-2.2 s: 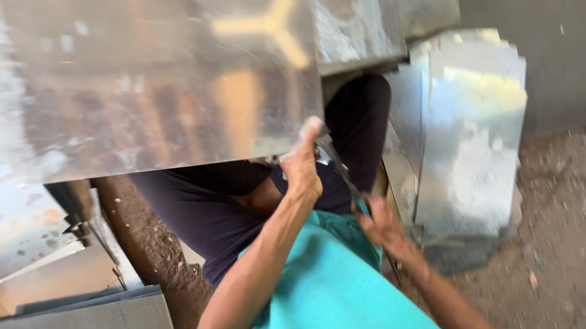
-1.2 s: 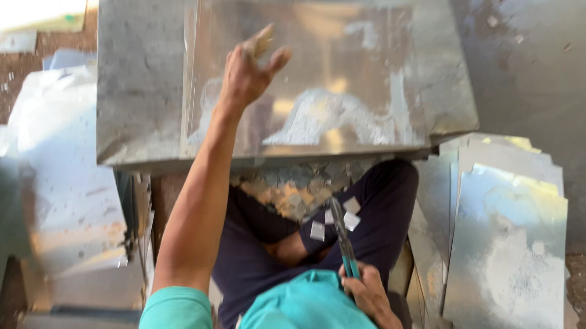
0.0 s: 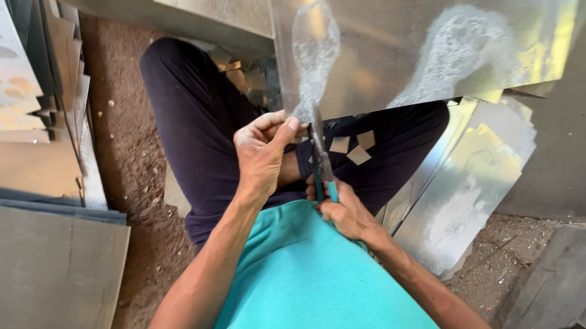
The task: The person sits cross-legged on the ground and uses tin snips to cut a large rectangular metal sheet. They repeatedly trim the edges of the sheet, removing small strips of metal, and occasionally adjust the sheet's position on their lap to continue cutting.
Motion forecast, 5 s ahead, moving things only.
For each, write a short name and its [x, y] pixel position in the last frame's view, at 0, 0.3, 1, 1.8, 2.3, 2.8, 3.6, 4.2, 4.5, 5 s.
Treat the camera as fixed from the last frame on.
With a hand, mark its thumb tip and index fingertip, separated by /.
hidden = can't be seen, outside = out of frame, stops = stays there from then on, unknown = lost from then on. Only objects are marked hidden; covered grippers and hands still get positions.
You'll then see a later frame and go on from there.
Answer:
tin snips with teal handles: [321, 157] [326, 156] [367, 176] [369, 159] [380, 167] [340, 168] [338, 150] [374, 171] [378, 166] [372, 168]
large metal sheet with white stains: [417, 41] [410, 48] [269, 38] [280, 60] [269, 47] [387, 76] [398, 79] [277, 50] [284, 64] [287, 60]
left hand: [296, 119]/[298, 113] [296, 121]/[297, 115] [351, 104]/[348, 114] [373, 117]/[373, 114] [365, 128]/[355, 119] [292, 106]/[293, 105] [323, 83]/[318, 97] [367, 114]/[361, 113] [384, 125]/[377, 122] [383, 109]/[375, 109]
right hand: [325, 209]/[310, 187] [331, 203]/[320, 190] [358, 213]/[348, 191] [353, 197]/[348, 195] [366, 205]/[363, 202] [344, 214]/[336, 206] [337, 193]/[333, 194] [358, 214]/[350, 191] [362, 208]/[354, 186] [370, 204]/[364, 201]

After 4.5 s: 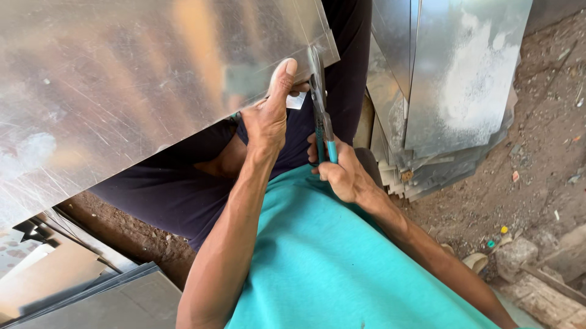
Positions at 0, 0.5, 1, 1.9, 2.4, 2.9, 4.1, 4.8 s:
tin snips with teal handles: [321, 111] [321, 113] [315, 120] [234, 142] [236, 137] [319, 120] [311, 110] [268, 136]
large metal sheet with white stains: [146, 69] [134, 72] [93, 75] [232, 11] [241, 5] [118, 60] [113, 58] [258, 22]
left hand: [290, 71]/[291, 63] [267, 60]/[268, 57] [114, 111]/[129, 102] [160, 132]/[163, 124] [118, 86]/[142, 111] [248, 80]/[252, 88] [255, 88]/[240, 79] [194, 122]/[195, 114]
right hand: [323, 170]/[310, 146] [337, 154]/[332, 152] [332, 162]/[330, 160] [263, 193]/[248, 173] [266, 180]/[267, 180] [329, 178]/[311, 154] [330, 158]/[327, 155] [298, 191]/[279, 176]

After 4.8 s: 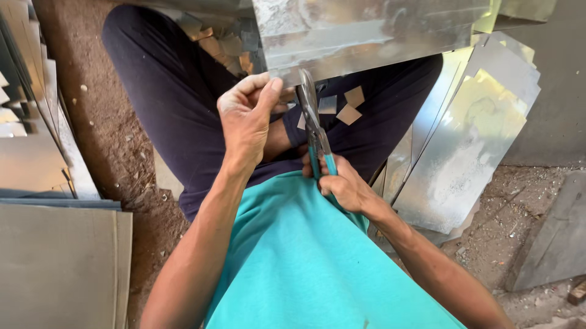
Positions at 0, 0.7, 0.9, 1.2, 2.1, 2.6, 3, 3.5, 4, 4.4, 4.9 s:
tin snips with teal handles: [316, 128] [317, 125] [328, 136] [357, 136] [357, 138] [344, 149] [344, 143] [341, 141] [335, 142] [305, 126] [308, 125]
large metal sheet with white stains: [371, 27] [373, 34] [365, 32] [254, 7] [245, 15] outside hidden hidden hidden hidden hidden
left hand: [272, 83]/[274, 78] [271, 16]/[271, 54] [273, 31]/[280, 68] [344, 78]/[344, 77] [338, 79]/[331, 77] [296, 88]/[289, 75] unknown
right hand: [324, 185]/[306, 169] [326, 174]/[324, 174] [346, 183]/[338, 177] [350, 185]/[337, 166] [373, 168]/[375, 162] [352, 182]/[350, 178] [348, 191]/[343, 190] [344, 186]/[340, 185] [343, 186]/[331, 175] [317, 185]/[300, 165] [317, 171]/[315, 171]

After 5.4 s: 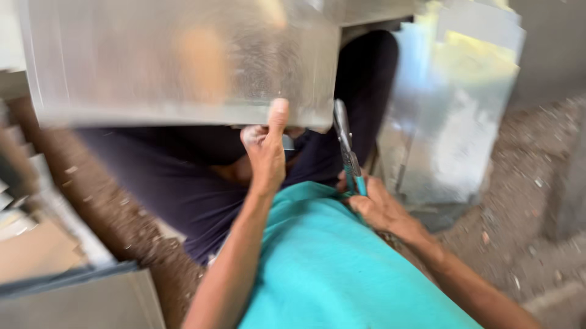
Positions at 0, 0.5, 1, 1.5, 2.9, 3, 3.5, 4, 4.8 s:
tin snips with teal handles: [348, 151] [338, 140] [336, 138] [337, 139] [284, 148] [286, 148] [300, 155] [365, 159] [353, 139]
large metal sheet with scribed lines: [183, 50] [195, 70] [197, 70] [183, 55] [324, 39] [326, 40] [317, 45] [210, 44] [230, 49]
left hand: [275, 106]/[280, 114] [319, 103]/[317, 98] [314, 102]/[310, 97] [290, 117]/[275, 100] [237, 127]/[238, 123] [238, 127]/[240, 124] [204, 70]/[218, 105] [334, 101]/[333, 103] [358, 94]/[354, 92]
right hand: [352, 198]/[337, 178] [339, 191]/[326, 170] [346, 173]/[345, 168] [349, 181]/[347, 179] [303, 202]/[286, 186] [306, 199]/[294, 190] [323, 194]/[320, 190] [358, 209]/[341, 187] [345, 183]/[340, 181]

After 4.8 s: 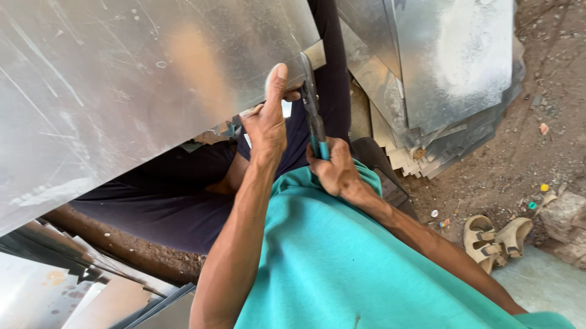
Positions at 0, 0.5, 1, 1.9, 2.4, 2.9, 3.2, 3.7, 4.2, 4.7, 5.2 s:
tin snips with teal handles: [313, 111] [333, 130] [310, 127] [227, 164] [237, 151] [284, 117] [271, 97] [274, 96] [291, 107] [285, 109] [264, 141]
large metal sheet with scribed lines: [146, 73] [108, 63] [114, 70] [138, 68] [174, 46] [82, 135] [99, 118] [99, 122] [78, 129] [65, 146] [127, 67]
left hand: [279, 75]/[280, 69] [286, 94]/[263, 81] [187, 111]/[210, 96] [149, 178]/[153, 170] [92, 128]/[131, 144] [194, 90]/[205, 81] [218, 76]/[226, 67] [220, 80]/[222, 70] [213, 67]/[220, 67] [53, 246]/[64, 238] [131, 177]/[134, 168]
right hand: [320, 163]/[316, 161] [345, 166]/[342, 162] [336, 174]/[334, 172] [268, 203]/[250, 186] [274, 187]/[276, 186] [306, 166]/[286, 148] [295, 155]/[280, 134] [297, 140]/[296, 142] [312, 142]/[310, 140] [314, 146]/[313, 147] [302, 177]/[288, 169]

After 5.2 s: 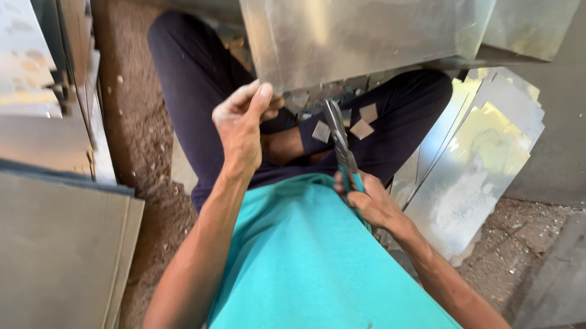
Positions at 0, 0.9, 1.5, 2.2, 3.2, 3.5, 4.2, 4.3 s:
tin snips with teal handles: [342, 151] [314, 131] [366, 159] [369, 139] [352, 154] [355, 159] [364, 152] [358, 146]
large metal sheet with scribed lines: [362, 32] [375, 50] [268, 44] [273, 42] outside hidden hidden hidden
large dull metal sheet: [424, 34] [424, 34] [424, 34] [424, 34] [424, 34] [424, 34] outside outside
left hand: [264, 87]/[267, 83] [273, 43]/[271, 70] [359, 99]/[355, 96] [367, 101]/[363, 99] outside outside outside/[186, 4] [218, 16]/[224, 23]
right hand: [351, 196]/[338, 184] [317, 173]/[315, 175] [352, 201]/[343, 178] [362, 174]/[361, 172] [353, 196]/[348, 193] [354, 195]/[350, 191] [354, 192]/[349, 188] [350, 188]/[345, 185]

